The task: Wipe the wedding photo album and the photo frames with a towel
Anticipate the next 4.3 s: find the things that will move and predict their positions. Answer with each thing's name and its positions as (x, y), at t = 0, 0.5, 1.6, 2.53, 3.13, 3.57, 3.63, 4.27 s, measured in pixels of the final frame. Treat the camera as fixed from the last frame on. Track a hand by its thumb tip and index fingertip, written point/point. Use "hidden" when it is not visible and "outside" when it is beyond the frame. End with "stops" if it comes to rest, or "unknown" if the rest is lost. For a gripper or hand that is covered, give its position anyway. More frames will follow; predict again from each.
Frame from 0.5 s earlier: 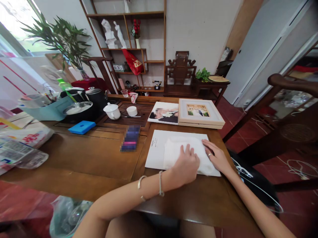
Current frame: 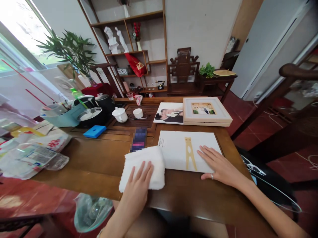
white towel: (143, 169) (124, 175) stops
dark wedding photo board with white back: (189, 151) (189, 150) (190, 113) (171, 135) (162, 146) (158, 139) (159, 139) (153, 136)
white wedding album with couple close-up: (169, 112) (169, 112) (169, 112) (168, 112) (168, 111) (165, 109) stops
left hand: (139, 184)/(154, 166) (157, 192)/(157, 172) (175, 166)/(168, 156) unknown
right hand: (201, 179)/(197, 152) (202, 170)/(193, 161) (209, 141)/(212, 125) (171, 125)/(168, 113) (173, 119)/(167, 113) (172, 116)/(165, 111) (172, 116)/(164, 111) (175, 115)/(165, 109)

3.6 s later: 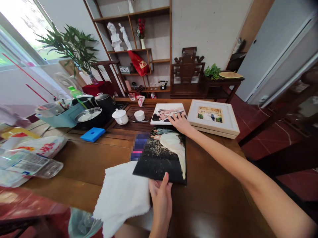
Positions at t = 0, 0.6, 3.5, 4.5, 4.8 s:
dark wedding photo board with white back: (164, 153) (156, 148) hidden hidden hidden
light wooden frame with golden-toned wedding photo: (210, 115) (210, 115) (210, 114) (204, 171) (203, 168)
left hand: (168, 171)/(154, 162) (161, 162)/(151, 159) unknown
right hand: (176, 122)/(168, 115) (180, 120)/(170, 113) (228, 120)/(234, 118) (242, 187)/(246, 196) (238, 184)/(243, 190)

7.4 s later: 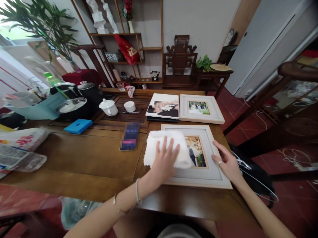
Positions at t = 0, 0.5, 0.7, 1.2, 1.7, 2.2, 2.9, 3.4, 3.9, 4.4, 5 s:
white towel: (167, 149) (170, 143) (172, 134) (177, 166) (182, 150) (174, 166) (164, 184) (175, 134) (184, 172) (191, 132) (192, 173)
left hand: (172, 166)/(180, 146) (176, 157)/(181, 137) (180, 147)/(183, 129) (187, 190)/(192, 165) (193, 164)/(194, 145) (177, 174)/(183, 158) (169, 201)/(181, 172) (184, 147)/(189, 130) (193, 191)/(200, 166) (195, 145)/(204, 131) (201, 192)/(210, 168)

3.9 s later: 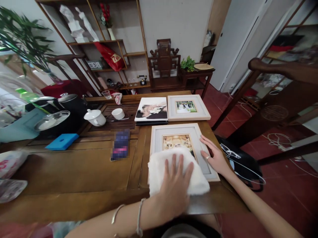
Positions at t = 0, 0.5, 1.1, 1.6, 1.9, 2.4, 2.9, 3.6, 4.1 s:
white towel: (176, 172) (181, 132) (184, 172) (185, 131) (181, 141) (185, 158) (184, 137) (168, 140) (152, 170)
left hand: (188, 190)/(192, 163) (186, 144)/(193, 129) (195, 188)/(200, 164) (193, 140)/(197, 127) (188, 152)/(194, 140) (196, 169)/(200, 152) (190, 148)/(198, 137) (175, 145)/(180, 134) (154, 179)/(168, 163)

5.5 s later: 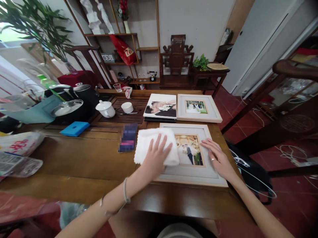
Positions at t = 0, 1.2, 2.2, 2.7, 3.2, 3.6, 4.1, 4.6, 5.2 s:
white towel: (157, 147) (160, 162) (170, 154) (178, 160) (182, 135) (187, 129) (192, 173) (182, 144) (161, 130)
left hand: (160, 163)/(172, 145) (166, 180)/(177, 156) (177, 165)/(186, 148) (189, 171)/(194, 156) (189, 142)/(196, 133) (192, 139)/(200, 134) (205, 182)/(208, 165) (191, 154)/(198, 143) (166, 136)/(174, 127)

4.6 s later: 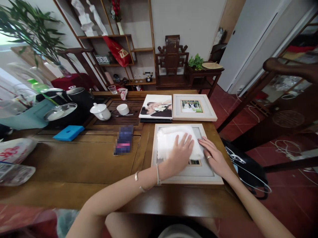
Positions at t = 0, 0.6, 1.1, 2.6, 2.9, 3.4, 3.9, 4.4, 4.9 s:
white towel: (178, 143) (157, 130) (167, 171) (156, 129) (159, 162) (160, 134) (165, 174) (165, 137) (176, 174)
left hand: (187, 153)/(194, 142) (162, 136)/(170, 127) (164, 179)/(183, 171) (161, 139)/(167, 125) (167, 175)/(175, 157) (165, 142)/(172, 130) (176, 180)/(180, 163) (173, 143)/(178, 133) (187, 180)/(191, 166)

